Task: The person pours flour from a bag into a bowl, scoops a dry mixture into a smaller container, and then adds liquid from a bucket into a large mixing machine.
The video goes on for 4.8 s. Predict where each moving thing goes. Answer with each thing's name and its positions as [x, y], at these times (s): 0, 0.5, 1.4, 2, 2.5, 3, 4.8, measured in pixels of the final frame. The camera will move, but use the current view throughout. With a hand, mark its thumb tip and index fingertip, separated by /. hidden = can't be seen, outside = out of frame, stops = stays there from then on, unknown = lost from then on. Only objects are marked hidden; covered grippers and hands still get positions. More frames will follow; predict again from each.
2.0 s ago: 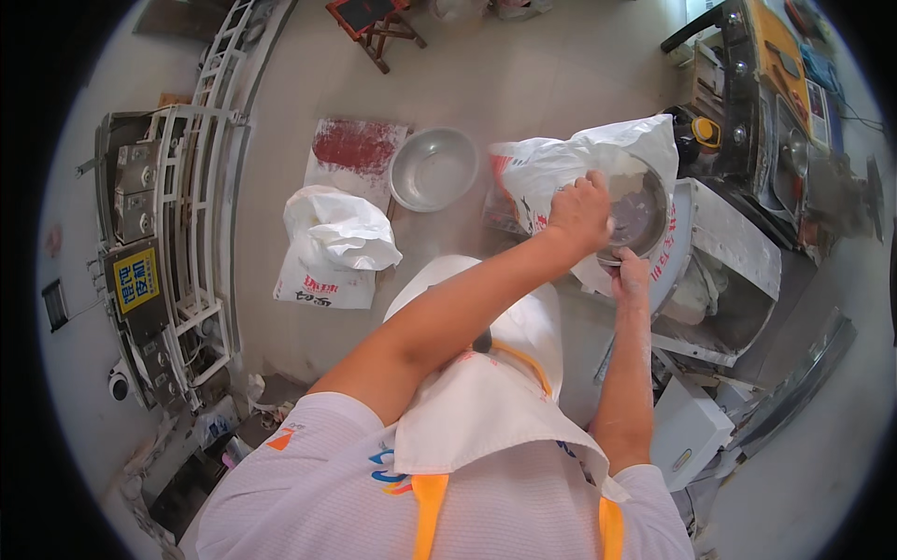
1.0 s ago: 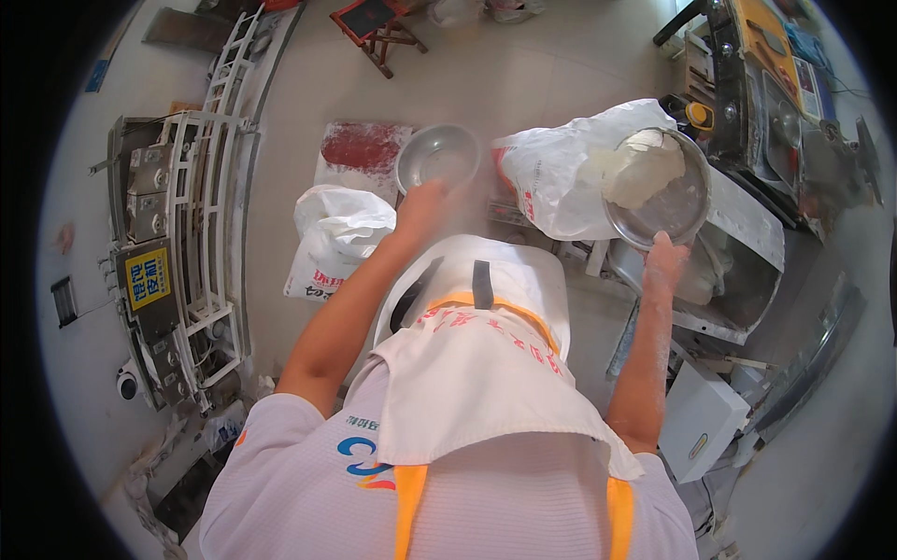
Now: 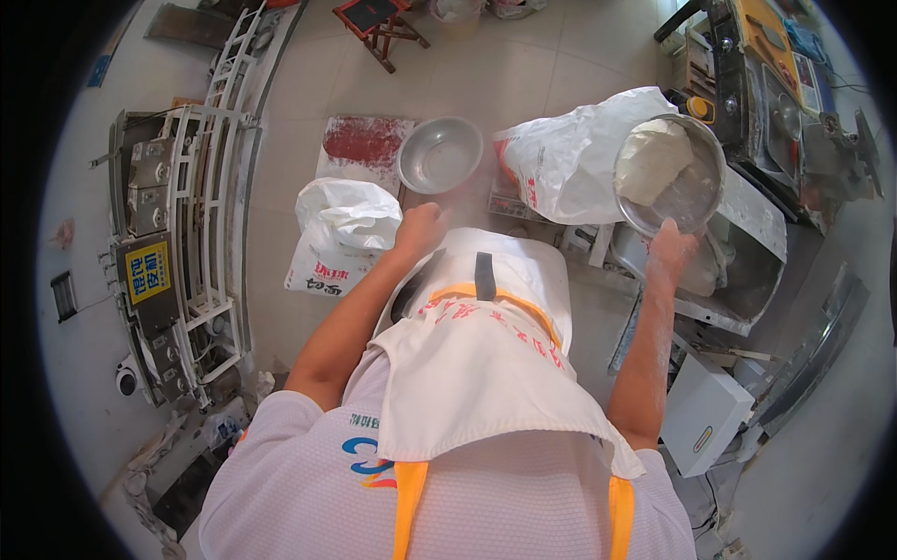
shiny steel bowl: [670, 175] [671, 178] [700, 188] [701, 182] [671, 165] [687, 175] [750, 274]
white flour sack with red corner: [575, 160] [575, 160] [575, 160] [575, 160] [575, 160] [575, 160] [608, 159]
left hand: [449, 213]/[437, 221] [444, 217]/[432, 225] [444, 215]/[434, 222] [450, 215]/[440, 220] [443, 217]/[433, 223] [447, 215]/[438, 220] [555, 188]/[530, 176]
right hand: [671, 223]/[692, 213] [672, 225]/[692, 215] [688, 237]/[694, 226] [693, 228]/[718, 228] [674, 212]/[695, 201] [682, 220]/[696, 213] [737, 301]/[751, 308]

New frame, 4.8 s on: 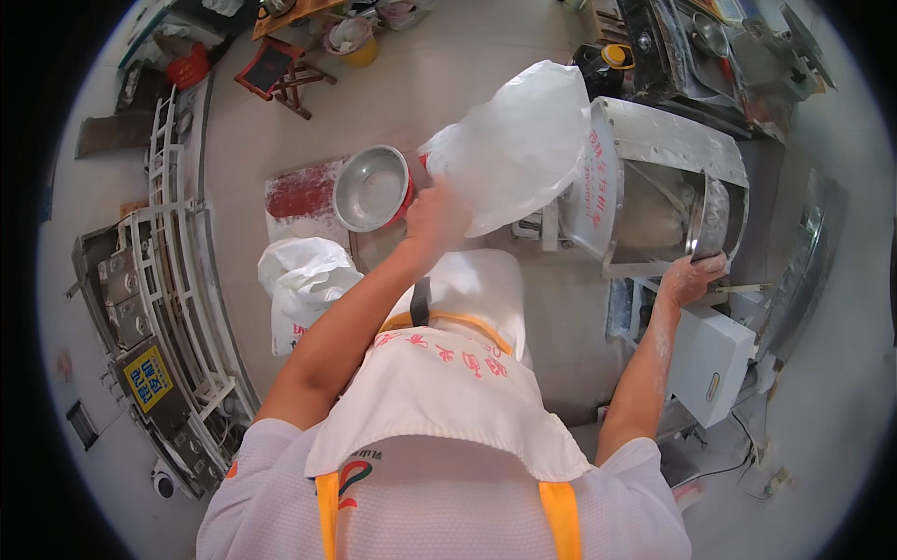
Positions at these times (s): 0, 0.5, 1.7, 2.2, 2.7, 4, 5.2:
shiny steel bowl: [708, 218] [519, 158] hidden [528, 156] [575, 163] [647, 177] [616, 173]
white flour sack with red corner: [516, 151] [450, 135] [423, 116] [435, 135] [459, 174] [459, 174] [520, 143]
left hand: [469, 200]/[442, 195] [447, 198]/[447, 211] [443, 202]/[438, 214] [445, 178]/[429, 202] [364, 236]/[360, 258] [360, 274]/[355, 287] [481, 151]/[452, 143]
right hand: [702, 251]/[719, 253] [556, 181]/[571, 165] [507, 166]/[505, 167] [556, 176]/[553, 166] [600, 197]/[606, 181] [663, 235]/[662, 215] [636, 227]/[662, 208]

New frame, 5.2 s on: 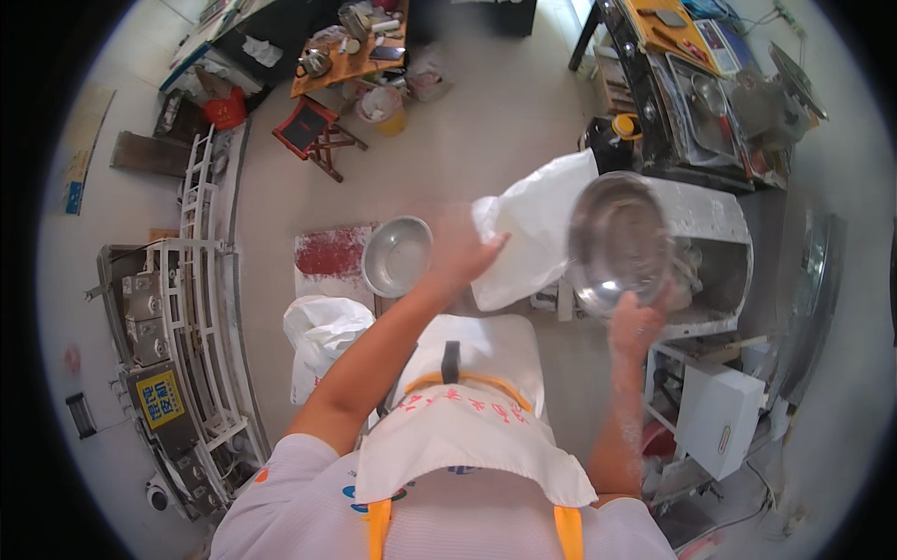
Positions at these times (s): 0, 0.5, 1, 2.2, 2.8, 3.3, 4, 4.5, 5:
white flour sack with red corner: [533, 228] [530, 232] [481, 193] [225, 207] [265, 280] [280, 295] stops
wide dull metal basin: [398, 256] [398, 256] [398, 256] [398, 256] [398, 256] [398, 256] [410, 249] [492, 247] [477, 249]
left hand: [501, 230]/[476, 221] [449, 211]/[449, 210] [425, 145]/[430, 148] [184, 229]/[191, 229] [281, 269]/[283, 265] [282, 330]/[290, 324] [414, 340]/[417, 342] [412, 380]/[409, 375] [411, 377]/[407, 370]
right hand: [638, 294]/[662, 275] [579, 256]/[607, 251] [549, 210]/[550, 196] [191, 97]/[200, 98] [194, 276]/[196, 273] [419, 245]/[426, 248] [453, 266]/[458, 267] [508, 281]/[513, 283] [461, 286]/[461, 297]

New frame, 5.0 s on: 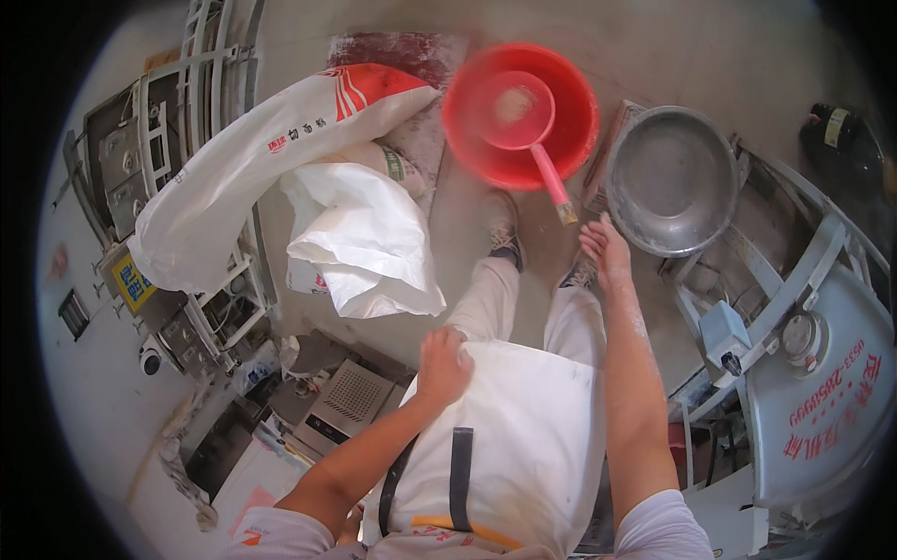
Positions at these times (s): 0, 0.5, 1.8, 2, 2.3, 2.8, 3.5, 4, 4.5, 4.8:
pink plastic ladle: [514, 112] [513, 115] [721, 207] [722, 208] [723, 212] [730, 222] [744, 232] stops
right hand: [605, 216]/[591, 224] [553, 196]/[556, 210] [663, 280]/[660, 288] [663, 279]/[662, 286] [661, 280]/[663, 284] [667, 282]/[669, 290] [672, 290]/[681, 296] stops

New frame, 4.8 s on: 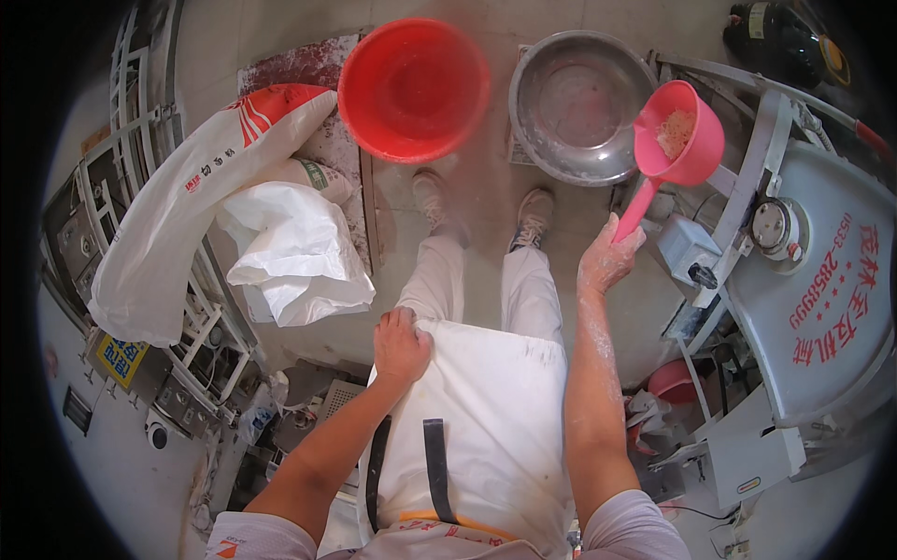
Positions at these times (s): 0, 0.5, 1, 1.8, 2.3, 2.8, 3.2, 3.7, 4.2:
pink plastic ladle: [678, 134] [678, 133] [677, 132] [673, 133] [679, 133] [765, 212] hidden [858, 451] hidden
right hand: [614, 216]/[632, 226] [614, 217]/[632, 226] [612, 219]/[632, 226] [611, 225]/[633, 230] [618, 235]/[640, 238] [713, 391]/[685, 367] unknown

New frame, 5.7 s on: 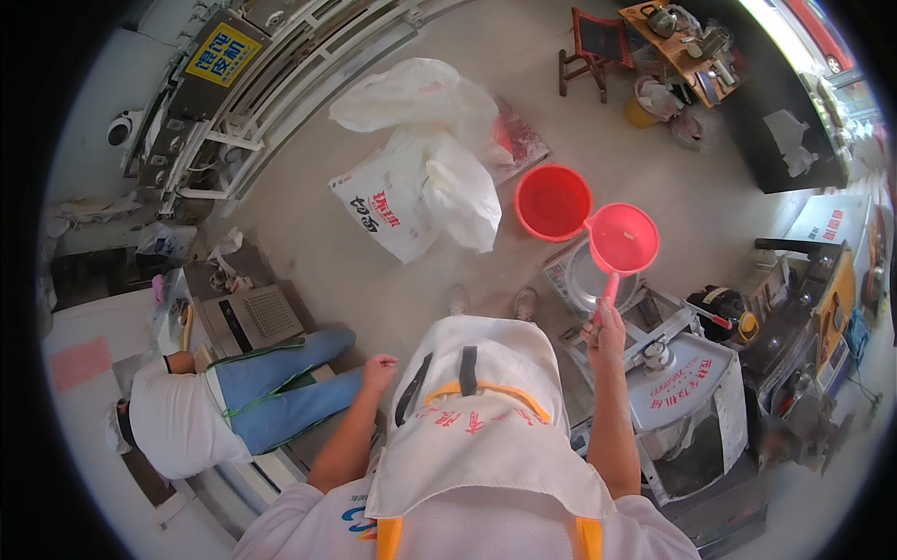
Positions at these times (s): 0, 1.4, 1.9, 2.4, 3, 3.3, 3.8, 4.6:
left hand: [393, 371]/[395, 363] [307, 331]/[311, 332] [242, 260]/[246, 265] [205, 220]/[209, 225] [169, 260]/[172, 260] [163, 265]/[166, 266] [158, 291]/[161, 293] [157, 315]/[158, 317]
right hand: [605, 299]/[597, 304] [482, 307]/[489, 314] [319, 167]/[322, 168] [188, 164]/[193, 164] [152, 232]/[156, 232] [143, 247]/[146, 247] [135, 267]/[138, 268] [167, 293]/[170, 294]

